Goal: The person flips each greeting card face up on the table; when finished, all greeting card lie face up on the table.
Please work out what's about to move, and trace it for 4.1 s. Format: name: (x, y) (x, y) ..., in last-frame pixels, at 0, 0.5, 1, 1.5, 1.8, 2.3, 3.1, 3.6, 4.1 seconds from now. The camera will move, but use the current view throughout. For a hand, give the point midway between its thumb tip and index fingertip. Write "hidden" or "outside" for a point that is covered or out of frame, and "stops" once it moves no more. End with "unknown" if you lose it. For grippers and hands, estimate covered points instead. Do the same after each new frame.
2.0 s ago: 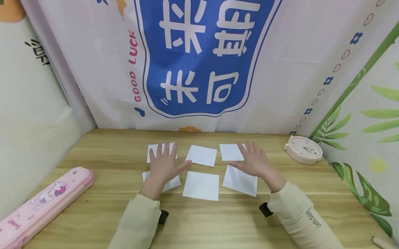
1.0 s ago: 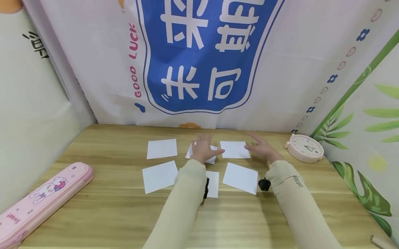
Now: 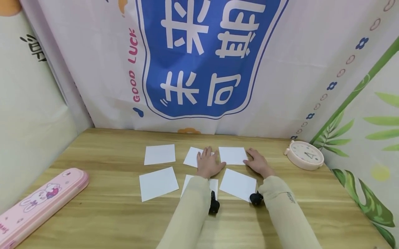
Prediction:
left hand: (216, 156) (216, 156) (217, 157) (217, 156) (216, 156) (213, 155) (214, 151) (213, 145) (214, 147)

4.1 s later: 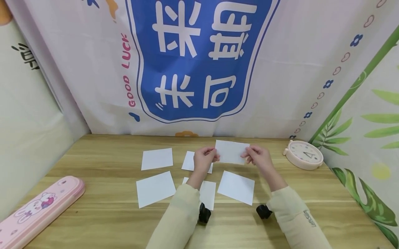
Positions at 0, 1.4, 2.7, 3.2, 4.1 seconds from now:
left hand: (211, 149) (223, 157) (222, 162) (222, 163) (209, 150)
right hand: (239, 149) (242, 155) (241, 159) (242, 160) (230, 154)

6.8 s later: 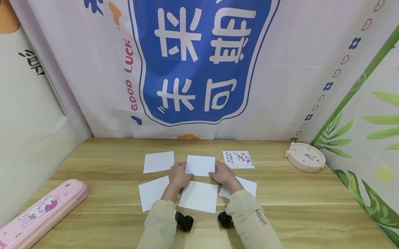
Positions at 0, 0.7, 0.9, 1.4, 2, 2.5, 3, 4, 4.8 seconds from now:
greeting card with red text 老师您辛苦了: (201, 165) (201, 165) (200, 164) (199, 160) (201, 157) (202, 160) stops
left hand: (184, 167) (183, 166) (181, 164) (179, 156) (181, 159) (185, 163) (188, 165) (186, 165) (147, 159)
right hand: (207, 166) (208, 163) (207, 158) (208, 156) (208, 158) (206, 162) (205, 164) (205, 166) (177, 155)

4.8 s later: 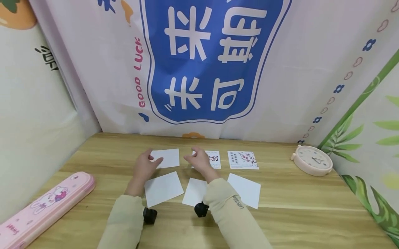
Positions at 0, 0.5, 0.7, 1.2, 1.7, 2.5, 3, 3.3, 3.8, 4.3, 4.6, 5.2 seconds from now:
left hand: (153, 156) (148, 166) (148, 164) (146, 163) (147, 163) (146, 161) (144, 158) (143, 155) (144, 156) (145, 159) (150, 160) (150, 163)
right hand: (182, 153) (175, 167) (173, 167) (171, 166) (173, 169) (174, 164) (172, 156) (172, 151) (173, 156) (172, 160) stops

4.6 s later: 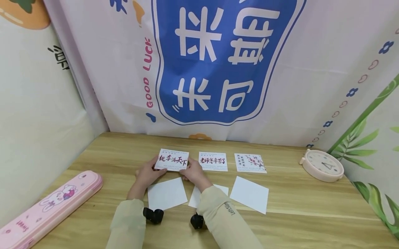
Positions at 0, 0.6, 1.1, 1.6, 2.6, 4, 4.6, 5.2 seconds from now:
left hand: (157, 161) (157, 163) (156, 164) (155, 161) (202, 169) (229, 194) stops
right hand: (178, 163) (179, 164) (178, 164) (179, 161) (234, 173) (260, 194) stops

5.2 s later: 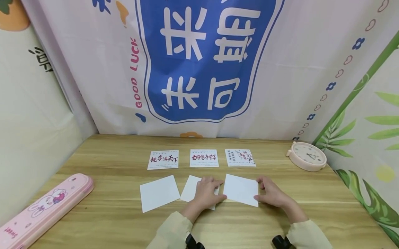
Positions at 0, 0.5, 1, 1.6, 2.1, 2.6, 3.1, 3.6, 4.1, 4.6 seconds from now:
greeting card with sunflowers: (241, 190) (241, 190) (241, 191) (241, 187) (241, 181) (244, 178) (250, 179) (251, 185) stops
left hand: (219, 188) (220, 188) (218, 190) (218, 182) (219, 175) (221, 174) (229, 180) (233, 193) stops
right hand: (250, 188) (250, 188) (248, 188) (251, 185) (253, 178) (256, 178) (260, 181) (257, 188) stops

